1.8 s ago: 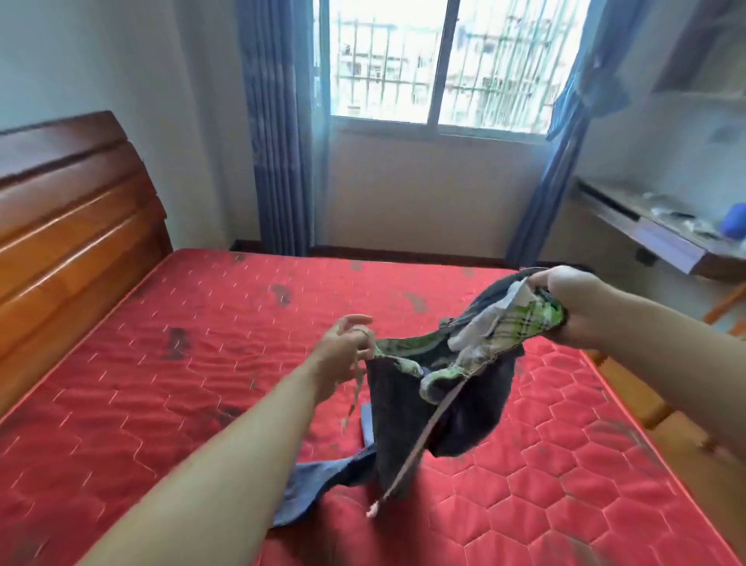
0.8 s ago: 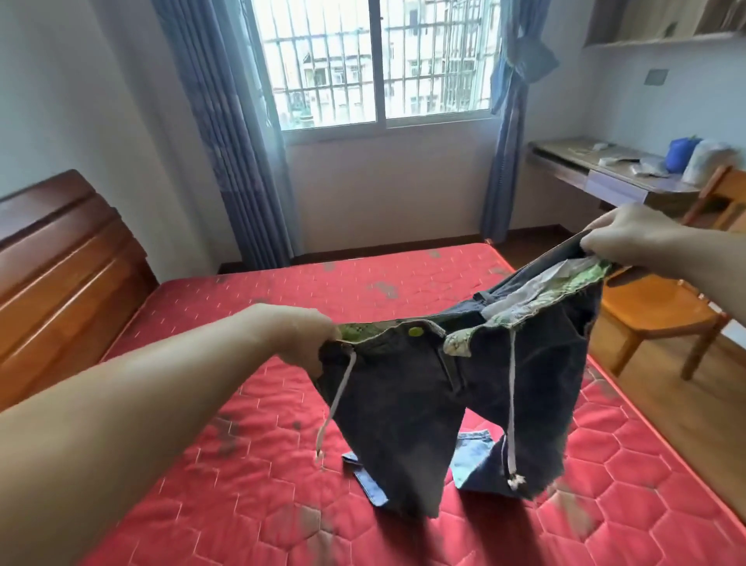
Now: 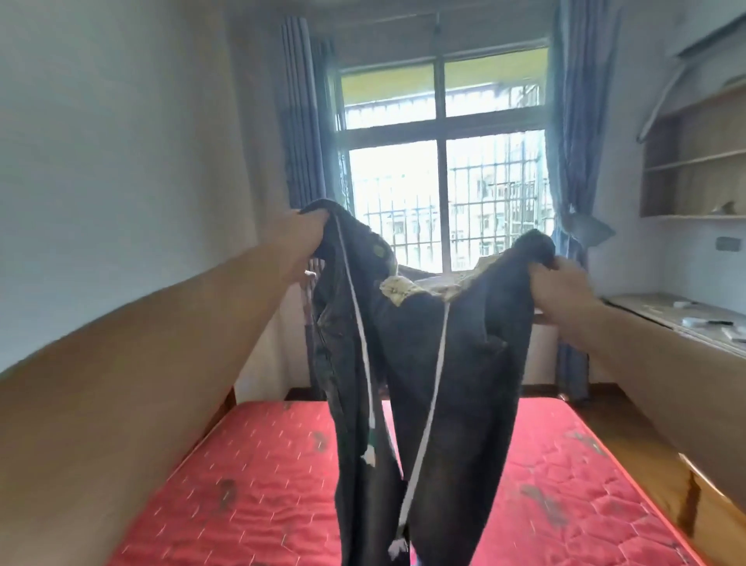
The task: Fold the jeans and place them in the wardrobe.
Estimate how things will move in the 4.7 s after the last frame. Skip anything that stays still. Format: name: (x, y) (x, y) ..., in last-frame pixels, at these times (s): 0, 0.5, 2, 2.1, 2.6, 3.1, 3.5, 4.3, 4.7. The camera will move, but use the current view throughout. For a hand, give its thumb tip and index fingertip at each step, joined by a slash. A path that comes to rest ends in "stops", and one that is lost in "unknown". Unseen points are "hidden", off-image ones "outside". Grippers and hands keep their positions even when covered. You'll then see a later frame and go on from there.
blue drawstring jeans: (420, 385) (422, 422) outside outside outside outside outside (420, 549) (425, 554)
left hand: (330, 219)/(328, 225) (352, 316)/(346, 314) outside outside outside outside outside outside outside
right hand: (526, 264)/(522, 261) (514, 321)/(511, 330) outside outside outside outside outside outside outside

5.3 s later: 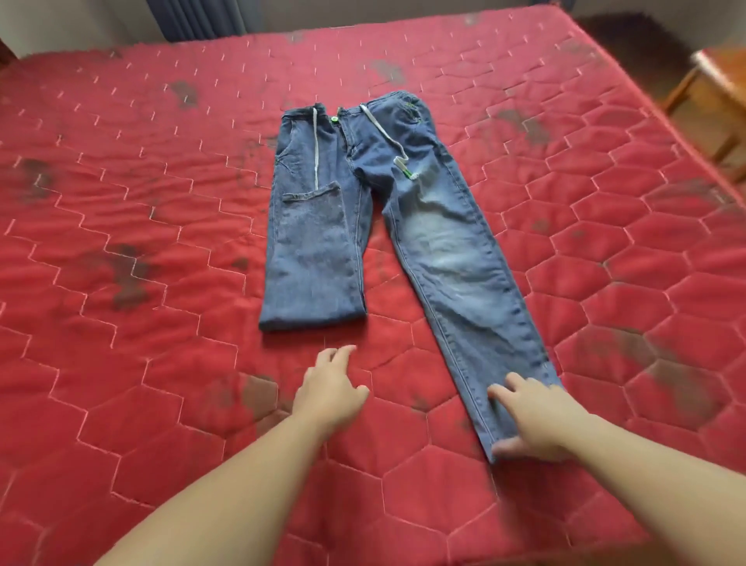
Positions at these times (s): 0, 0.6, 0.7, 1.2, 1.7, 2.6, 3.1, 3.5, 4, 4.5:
blue drawstring jeans: (390, 222) (446, 286) (448, 283) (455, 284) (421, 193) (375, 197) (372, 190) (366, 193) (370, 211) (389, 271)
left hand: (363, 388)/(355, 346) (519, 441)/(489, 423) (520, 442)/(501, 432) (544, 477)/(543, 482) (476, 309)/(473, 290) (377, 183)/(383, 193) (385, 199)/(383, 195) (392, 282)/(368, 261) (342, 318)/(345, 320) (405, 409)/(369, 398)
right hand: (488, 454)/(486, 392) (544, 450)/(546, 421) (551, 451)/(543, 442) (596, 475)/(587, 409) (547, 258)/(513, 271) (419, 175)/(426, 188) (426, 183)/(433, 185) (440, 316)/(429, 288) (450, 305)/(434, 306) (471, 385)/(464, 394)

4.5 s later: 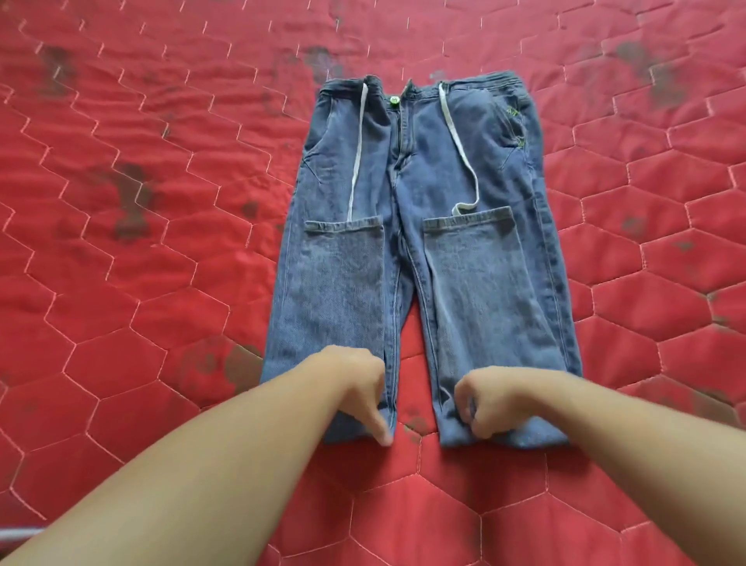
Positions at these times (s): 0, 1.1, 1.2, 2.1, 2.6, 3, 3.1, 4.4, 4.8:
blue drawstring jeans: (414, 257) (415, 208) (415, 208) (415, 210) (414, 203) (413, 229) (411, 240) (427, 304) (424, 308)
left hand: (395, 432)/(357, 408) (384, 159)/(352, 122) (384, 157)/(351, 122) (359, 118)/(355, 91) (339, 100)/(343, 96) (347, 126)/(361, 106) (334, 144)/(362, 134) (316, 326)/(328, 307) (315, 330)/(323, 319)
right hand: (483, 421)/(472, 426) (426, 153)/(439, 120) (426, 151)/(442, 119) (447, 108)/(453, 95) (455, 110)/(461, 99) (490, 127)/(466, 105) (494, 149)/(469, 134) (529, 286)/(519, 295) (565, 331)/(538, 301)

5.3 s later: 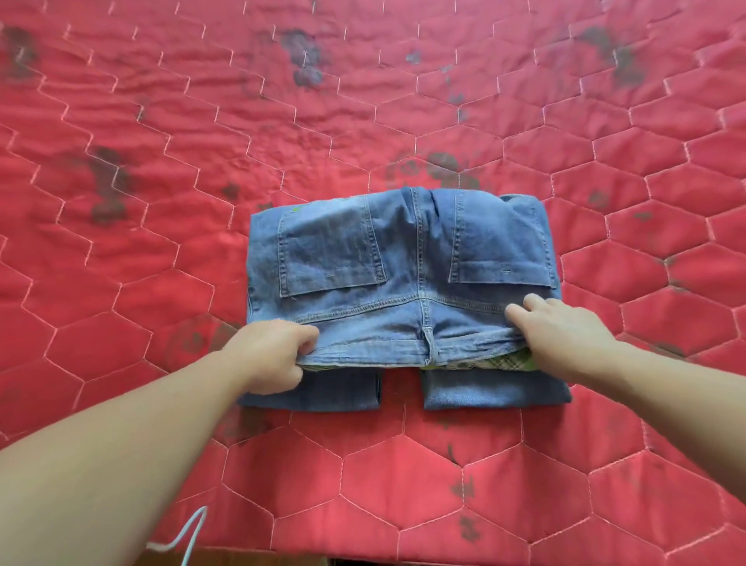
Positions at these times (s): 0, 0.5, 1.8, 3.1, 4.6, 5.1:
blue drawstring jeans: (406, 298) (403, 307) (355, 276) (320, 320) (317, 307) (305, 309)
left hand: (289, 361)/(297, 353) (281, 396)/(287, 386) (311, 208)/(375, 232) (289, 373)/(272, 315) (272, 376)/(257, 373) (251, 359)/(265, 358)
right hand: (537, 332)/(514, 317) (560, 391)/(537, 374) (336, 292)/(331, 230) (270, 280)/(277, 228) (369, 407)/(343, 363) (357, 435)/(342, 353)

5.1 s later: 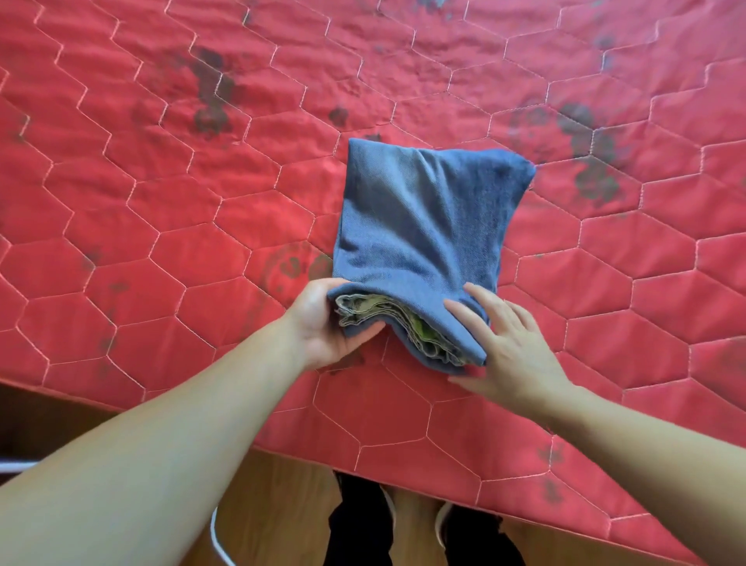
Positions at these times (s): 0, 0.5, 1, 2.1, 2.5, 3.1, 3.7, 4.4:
blue drawstring jeans: (425, 251) (450, 256) (455, 252) (438, 233) (440, 235) (416, 216) hidden hidden
left hand: (364, 293)/(382, 293) (376, 274)/(372, 251) (400, 255)/(401, 250) (378, 188)/(366, 240) (371, 202)/(357, 251) (352, 179)/(351, 227) unknown
right hand: (452, 385)/(451, 303) (496, 298)/(501, 291) (505, 212)/(477, 225) (495, 176)/(501, 217) (490, 181)/(514, 227) (454, 159)/(468, 193) unknown

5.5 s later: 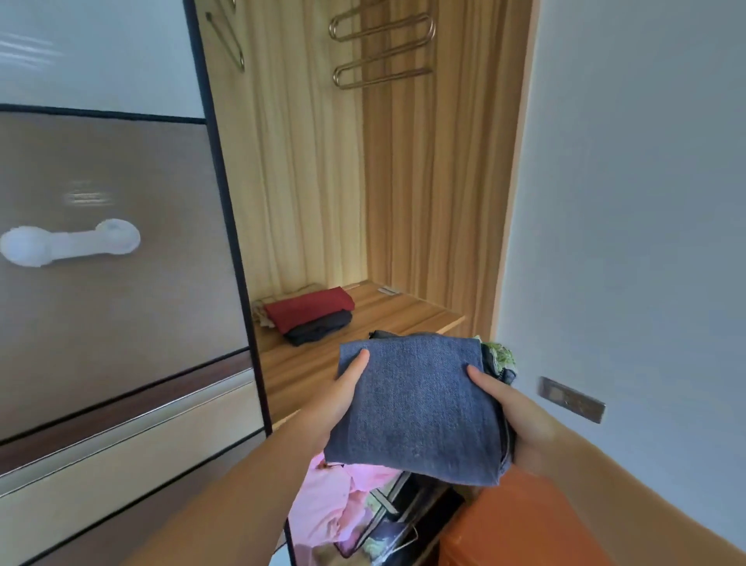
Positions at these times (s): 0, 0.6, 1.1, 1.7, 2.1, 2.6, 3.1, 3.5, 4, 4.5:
blue drawstring jeans: (420, 405) (377, 349) (329, 307) (311, 306) (313, 298) (317, 293) stops
sliding wardrobe door: (111, 303) (111, 303) (111, 303) (111, 303) (111, 303) (111, 303) (111, 303) (111, 303) (111, 303) outside
left hand: (372, 349)/(373, 377) (337, 321)/(338, 344) (297, 293)/(302, 307) (282, 298)/(282, 307) (284, 292)/(273, 292) (334, 313)/(324, 298) (364, 344)/(358, 322) (383, 373)/(374, 345) (345, 452)/(333, 402) outside/(4, 384)
right hand: (464, 373)/(448, 390) (389, 314)/(393, 333) (342, 274)/(349, 292) (328, 283)/(335, 292) (331, 278)/(338, 284) (354, 297)/(352, 292) (419, 335)/(417, 315) (483, 358)/(465, 325) (472, 418)/(457, 375) (113, 428)/(181, 381)

